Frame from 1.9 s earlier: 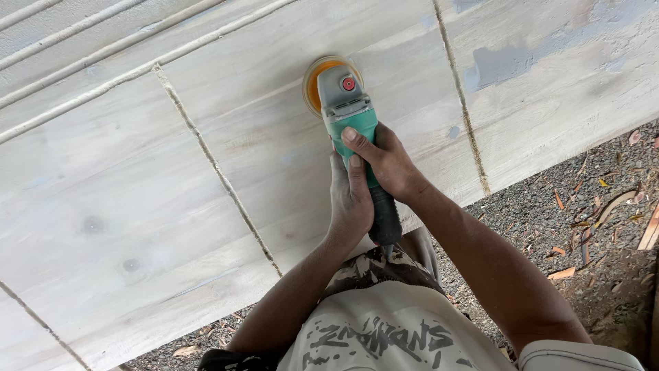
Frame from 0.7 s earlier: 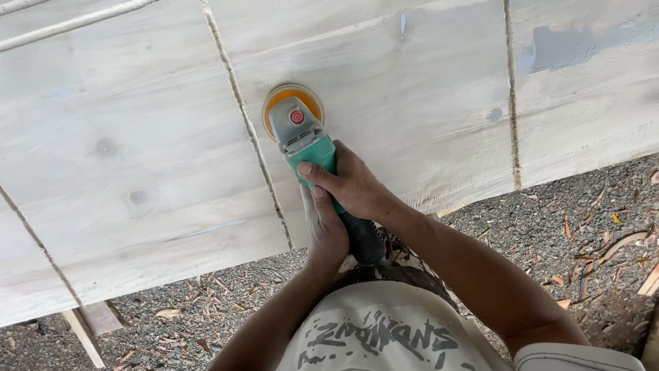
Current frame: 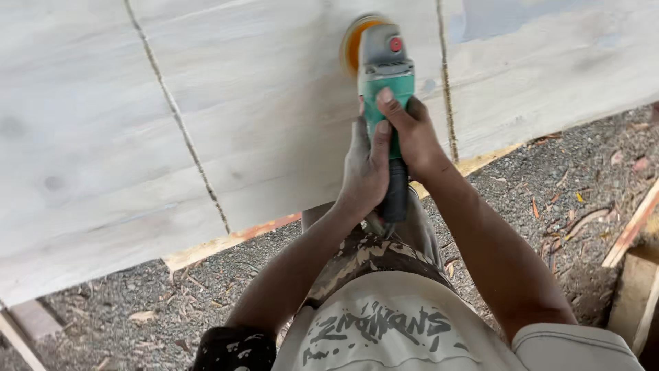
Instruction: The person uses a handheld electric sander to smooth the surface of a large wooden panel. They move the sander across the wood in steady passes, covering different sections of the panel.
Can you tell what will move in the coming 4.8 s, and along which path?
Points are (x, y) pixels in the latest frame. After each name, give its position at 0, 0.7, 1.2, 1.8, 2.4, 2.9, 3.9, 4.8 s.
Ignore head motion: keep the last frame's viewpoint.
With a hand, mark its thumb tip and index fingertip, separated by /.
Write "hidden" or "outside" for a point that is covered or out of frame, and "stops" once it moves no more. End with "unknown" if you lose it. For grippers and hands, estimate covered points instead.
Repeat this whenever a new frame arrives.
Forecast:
green and grey electric sander with orange disc: (388, 98) (370, 122) (382, 114) (337, 157) (330, 159) (351, 137) (293, 170) (365, 147)
left hand: (382, 127)/(379, 119) (366, 144)/(367, 127) (375, 139)/(376, 134) (338, 181)/(327, 169) (329, 178)/(333, 162) (342, 154)/(335, 136) (294, 198)/(299, 186) (361, 169)/(365, 157)
right hand: (387, 92)/(374, 102) (367, 121)/(361, 118) (376, 111)/(365, 122) (326, 159)/(326, 153) (323, 162)/(325, 157) (350, 132)/(348, 138) (279, 176)/(287, 165) (359, 148)/(358, 146)

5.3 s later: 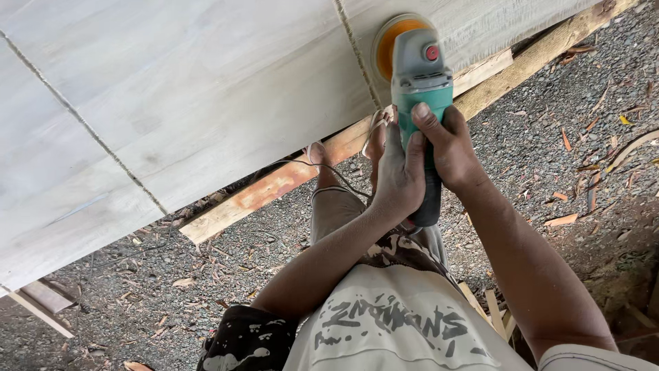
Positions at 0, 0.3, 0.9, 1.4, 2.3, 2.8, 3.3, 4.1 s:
green and grey electric sander with orange disc: (421, 105) (401, 113) (322, 131) (356, 130) (548, 34) (600, 22) (574, 29) (515, 54)
left hand: (416, 136)/(407, 118) (393, 144)/(388, 120) (323, 159)/(319, 131) (359, 162)/(355, 133) (539, 69)/(511, 59) (592, 56)/(561, 62) (571, 63)/(548, 62) (515, 81)/(496, 68)
right hand: (418, 107)/(409, 115) (398, 115)/(388, 122) (316, 138)/(316, 126) (347, 139)/(342, 126) (588, 35)/(520, 35) (633, 22)/(565, 41) (591, 41)/(537, 59) (532, 52)/(491, 58)

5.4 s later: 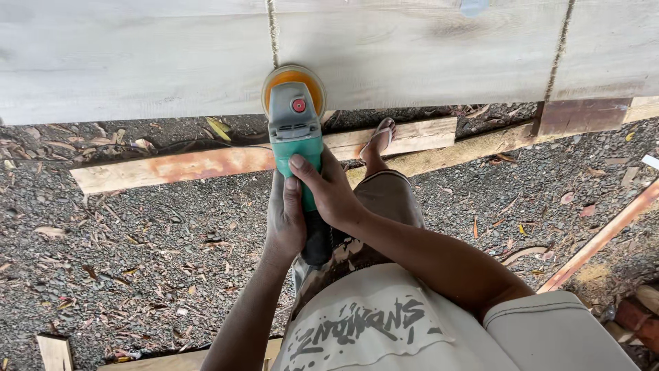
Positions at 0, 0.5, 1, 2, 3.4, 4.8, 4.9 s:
green and grey electric sander with orange disc: (299, 154) (338, 146) (384, 121) (340, 103) (416, 84) (348, 126) (341, 138)
left hand: (288, 178)/(298, 155) (329, 168)/(324, 150) (371, 136)/(371, 127) (329, 130)/(336, 115) (406, 103)/(403, 103) (347, 157)/(347, 145) (341, 166)/(339, 153)
right hand: (297, 158)/(289, 144) (338, 150)/(328, 147) (393, 123)/(377, 128) (343, 105)/(327, 101) (429, 82)/(398, 84) (358, 129)/(346, 130) (348, 137)/(338, 136)

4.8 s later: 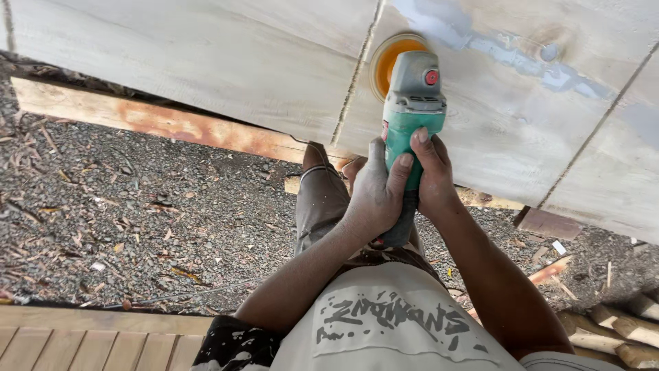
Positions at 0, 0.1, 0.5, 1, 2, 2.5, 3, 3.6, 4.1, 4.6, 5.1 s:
green and grey electric sander with orange disc: (411, 129) (400, 137) (340, 149) (389, 165) (386, 171) (509, 165) (533, 148) (558, 138) (538, 117) (505, 106) (483, 111)
left hand: (407, 159)/(395, 147) (398, 165)/(385, 151) (337, 180)/(330, 165) (383, 193)/(373, 175) (379, 196)/(372, 182) (503, 186)/(483, 159) (526, 170)/(497, 159) (557, 172)/(522, 149) (539, 148)/(511, 139) (510, 140)/(477, 117) (490, 138)/(463, 116)
right hand: (426, 136)/(397, 131) (413, 139)/(388, 133) (346, 154)/(329, 147) (398, 167)/(372, 158) (390, 176)/(366, 167) (528, 167)/(483, 157) (559, 150)/(507, 145) (584, 143)/(525, 138) (564, 117)/(512, 112) (530, 106)/(485, 104) (505, 107)/(468, 102)

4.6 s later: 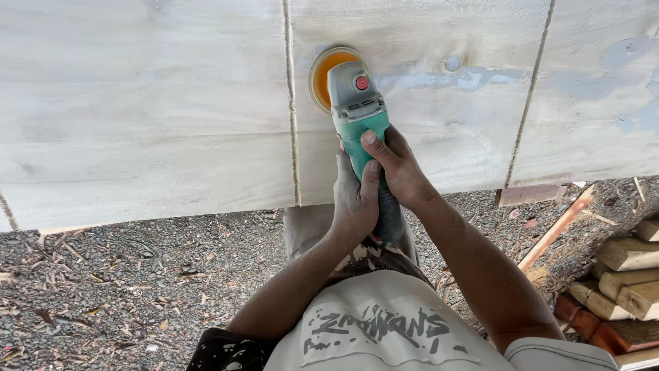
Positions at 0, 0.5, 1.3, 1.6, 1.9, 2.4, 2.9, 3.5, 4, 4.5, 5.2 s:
green and grey electric sander with orange disc: (364, 131) (348, 141) (364, 126) (377, 127) (389, 128) (333, 131) (353, 138) (368, 130) (263, 125) (342, 95) (372, 61)
left hand: (374, 163)/(355, 142) (355, 169)/(341, 146) (364, 154)/(354, 133) (377, 156)/(366, 133) (386, 155)/(374, 131) (334, 157)/(323, 134) (353, 164)/(344, 140) (364, 154)/(355, 135) (250, 151)/(260, 128) (333, 116)/(333, 97) (354, 83)/(355, 79)
right hand: (370, 134)/(355, 129) (351, 140)/(342, 131) (373, 124)/(358, 119) (388, 128)/(373, 123) (399, 127)/(381, 123) (342, 129)/(333, 119) (364, 136)/(353, 128) (378, 128)/(359, 125) (262, 127)/(262, 118) (349, 96)/(328, 92) (377, 69)/(346, 75)

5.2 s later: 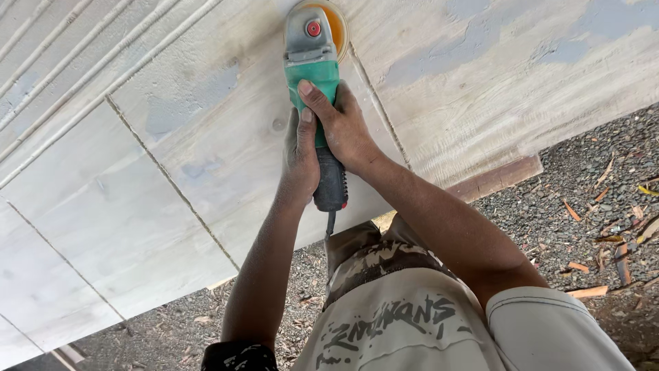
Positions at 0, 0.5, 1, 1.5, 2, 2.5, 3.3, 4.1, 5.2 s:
green and grey electric sander with orange disc: (314, 88) (338, 116) (314, 102) (310, 105) (319, 88) (277, 112) (220, 135) (165, 196) (227, 56)
left hand: (302, 117)/(321, 107) (327, 142)/(336, 125) (304, 127)/(319, 117) (304, 130)/(315, 116) (315, 114)/(326, 102) (277, 140)/(290, 121) (222, 158)/(240, 140) (164, 218)/(183, 191) (232, 80)/(253, 78)
right hand: (304, 97)/(313, 108) (331, 119)/(332, 119) (304, 105)/(311, 112) (302, 104)/(307, 108) (314, 87)/(321, 94) (267, 118)/(278, 116) (203, 138)/(217, 132) (144, 204)/(176, 188) (210, 47)/(224, 61)

